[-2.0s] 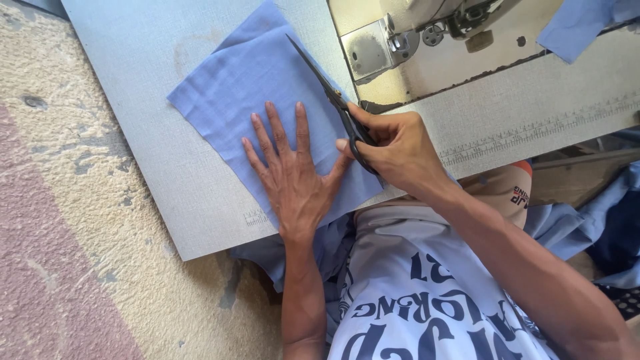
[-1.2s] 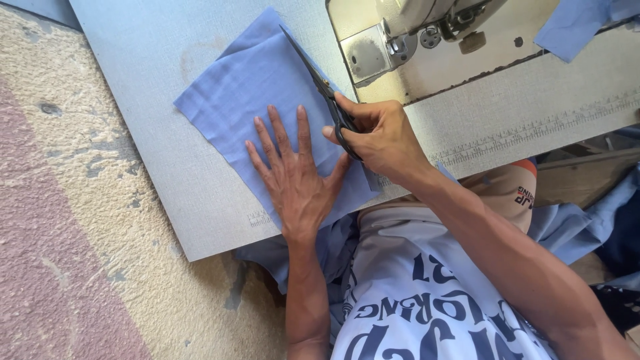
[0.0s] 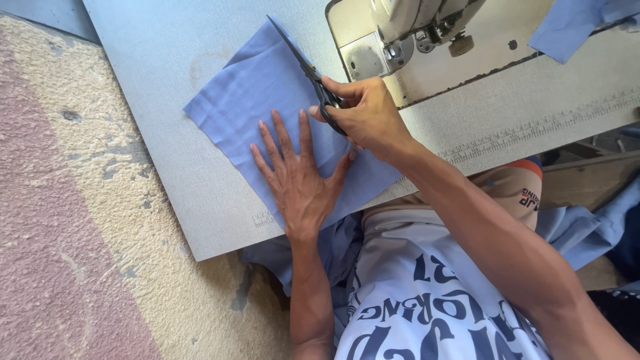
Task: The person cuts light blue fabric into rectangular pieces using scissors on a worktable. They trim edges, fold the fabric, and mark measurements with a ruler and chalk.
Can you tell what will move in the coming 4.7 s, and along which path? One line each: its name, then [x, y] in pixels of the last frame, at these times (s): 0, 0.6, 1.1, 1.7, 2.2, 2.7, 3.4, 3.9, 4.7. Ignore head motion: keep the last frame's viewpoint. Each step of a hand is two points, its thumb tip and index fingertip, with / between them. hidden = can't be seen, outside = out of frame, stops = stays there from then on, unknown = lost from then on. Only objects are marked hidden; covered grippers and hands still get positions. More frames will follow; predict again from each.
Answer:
black tailor's scissors: [315, 79] [313, 72] [416, 149] [524, 164] [533, 189] [457, 239] [580, 79] [609, 71] [609, 71]
light blue rectangular fabric piece: [282, 122] [287, 128] [286, 144] [289, 148] [266, 167] [298, 180] [304, 171] [431, 297] outside
left hand: [353, 153]/[302, 110] [354, 153]/[303, 110] [362, 162]/[327, 120] [307, 125]/[280, 93] [287, 124]/[238, 105] [379, 176]/[347, 121] [344, 74]/[328, 79] [499, 243]/[475, 235] outside
right hand: [310, 110]/[318, 78] [307, 105]/[311, 74] [430, 192]/[426, 139] [528, 220]/[544, 168] [539, 240]/[547, 186] [509, 284]/[463, 239] [584, 131]/[601, 92] [519, 236]/[547, 125] outside

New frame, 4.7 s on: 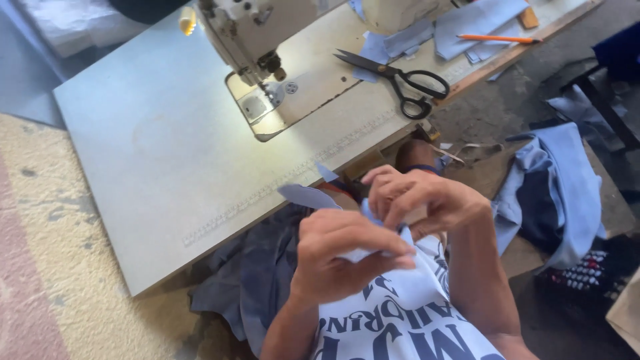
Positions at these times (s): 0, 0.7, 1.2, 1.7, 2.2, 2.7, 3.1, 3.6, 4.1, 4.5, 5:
light blue rectangular fabric piece: [345, 208] [371, 187] [441, 264] [447, 220] [420, 225] [415, 164] [406, 186] [386, 168] [363, 181] [371, 168] [370, 167]
left hand: [410, 260]/[402, 249] [323, 182]/[325, 180] [450, 232]/[458, 211] [440, 200]/[446, 157] [426, 191]/[416, 168] [394, 166]/[382, 152] [381, 191]/[369, 177] [354, 191]/[345, 184] [368, 207]/[351, 172] [394, 193]/[388, 178] [376, 182]/[375, 176]
right hand: [413, 241]/[388, 237] [468, 166]/[468, 166] [503, 210]/[465, 208] [455, 177]/[459, 153] [441, 174]/[430, 155] [451, 210]/[462, 196] [450, 190]/[456, 170] [433, 180]/[446, 168] [400, 182]/[412, 171] [391, 183]/[400, 177] [410, 139]/[410, 131]

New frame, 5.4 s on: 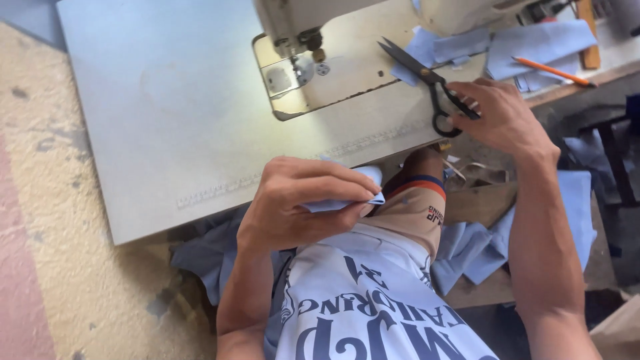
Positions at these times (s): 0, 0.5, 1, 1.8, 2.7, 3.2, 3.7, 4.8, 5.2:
black tailor's scissors: [430, 77] [463, 117] [471, 233] [462, 239] [472, 234] [454, 68] [445, 63] stops
light blue rectangular fabric piece: [352, 190] [330, 215] [338, 219] [339, 223] [331, 218] [318, 197] [352, 177] [254, 229] [200, 140]
left hand: [370, 198]/[370, 203] [365, 223]/[365, 221] [372, 229]/[377, 221] [367, 246]/[376, 217] [370, 224]/[367, 219] [347, 204]/[348, 200] [387, 185]/[392, 176] [227, 236]/[220, 231] [215, 90]/[205, 66]
right hand: [452, 119]/[450, 84] [486, 177]/[485, 122] [476, 289]/[486, 216] [487, 303]/[474, 224] [477, 272]/[484, 229] [467, 106]/[465, 79] [397, 210]/[386, 134] [288, 238]/[311, 226] [264, 155]/[271, 128]

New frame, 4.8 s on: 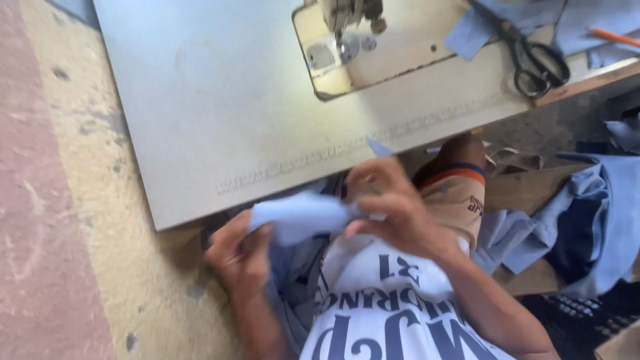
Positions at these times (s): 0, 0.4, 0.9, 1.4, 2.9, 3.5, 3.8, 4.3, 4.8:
black tailor's scissors: [512, 35] [512, 35] [512, 35] [499, 32] [366, 202] [361, 196] [363, 198] [361, 197] [364, 203]
light blue rectangular fabric piece: [300, 216] [238, 124] [236, 143] [235, 146] [249, 145] [253, 145] [257, 145] [260, 144] [266, 148]
left hand: [268, 223]/[261, 218] [253, 70]/[243, 44] [288, 136]/[256, 106] [287, 127]/[253, 95] [303, 128]/[262, 97] [307, 131]/[266, 99] [313, 137]/[273, 103] [317, 140]/[277, 105] [322, 146]/[283, 108]
right hand: [342, 225]/[364, 213] [303, 139]/[310, 110] [449, 115]/[444, 110] [519, 84]/[522, 33] [407, 231]/[377, 220] [391, 227]/[369, 218] [398, 229]/[370, 216] [387, 231]/[361, 214] [397, 236]/[367, 222]

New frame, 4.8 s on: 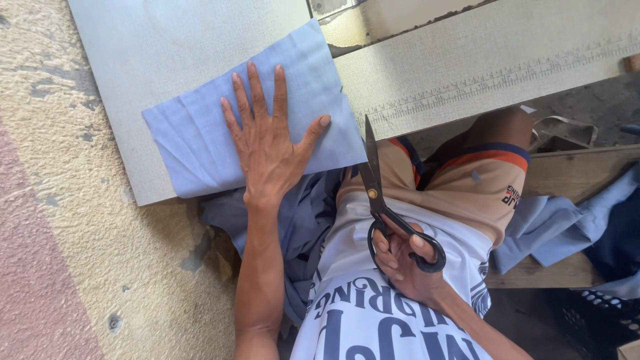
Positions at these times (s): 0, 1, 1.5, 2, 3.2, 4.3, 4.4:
black tailor's scissors: [374, 197] [371, 180] [374, 184] [379, 187] [379, 195] [373, 159] [372, 161]
light blue rectangular fabric piece: [256, 118] [266, 121] [267, 125] [269, 127] [268, 126] [275, 126] [276, 127]
left hand: [327, 117]/[278, 65] [333, 124]/[285, 69] [337, 131]/[289, 76] [338, 135]/[291, 79] [338, 135]/[292, 79] [345, 144]/[301, 89] [347, 146]/[303, 90]
right hand: [412, 236]/[378, 213] [402, 221]/[364, 191] [397, 227]/[369, 208] [404, 230]/[401, 250] [409, 241]/[376, 226] [393, 206]/[367, 196] [395, 209]/[365, 188]

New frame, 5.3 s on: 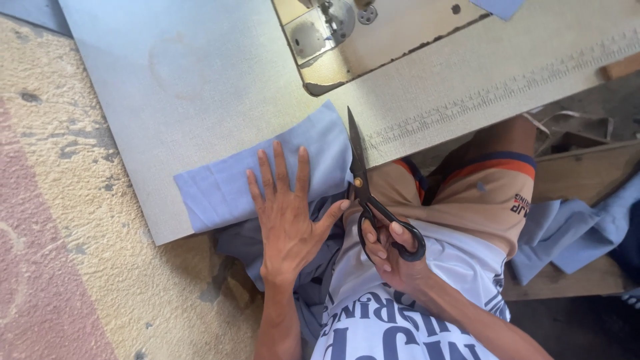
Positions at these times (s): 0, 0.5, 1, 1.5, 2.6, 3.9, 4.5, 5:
black tailor's scissors: [360, 185] [357, 182] [361, 190] [359, 177] [519, 39] stops
light blue rectangular fabric piece: [272, 180] [262, 187] [259, 185] [263, 182] [297, 168] [449, 291] outside [441, 264]
left hand: [346, 200]/[302, 146] [342, 206]/[300, 152] [341, 206]/[297, 152] [343, 207]/[297, 152] [325, 126]/[314, 120] [404, 301]/[396, 285] outside [440, 233]/[435, 203]
right hand: [392, 224]/[361, 208] [392, 219]/[360, 189] [398, 226]/[365, 203] [390, 215]/[365, 196] [479, 139]/[501, 84] [496, 314]/[523, 265] outside [513, 266]/[515, 251]

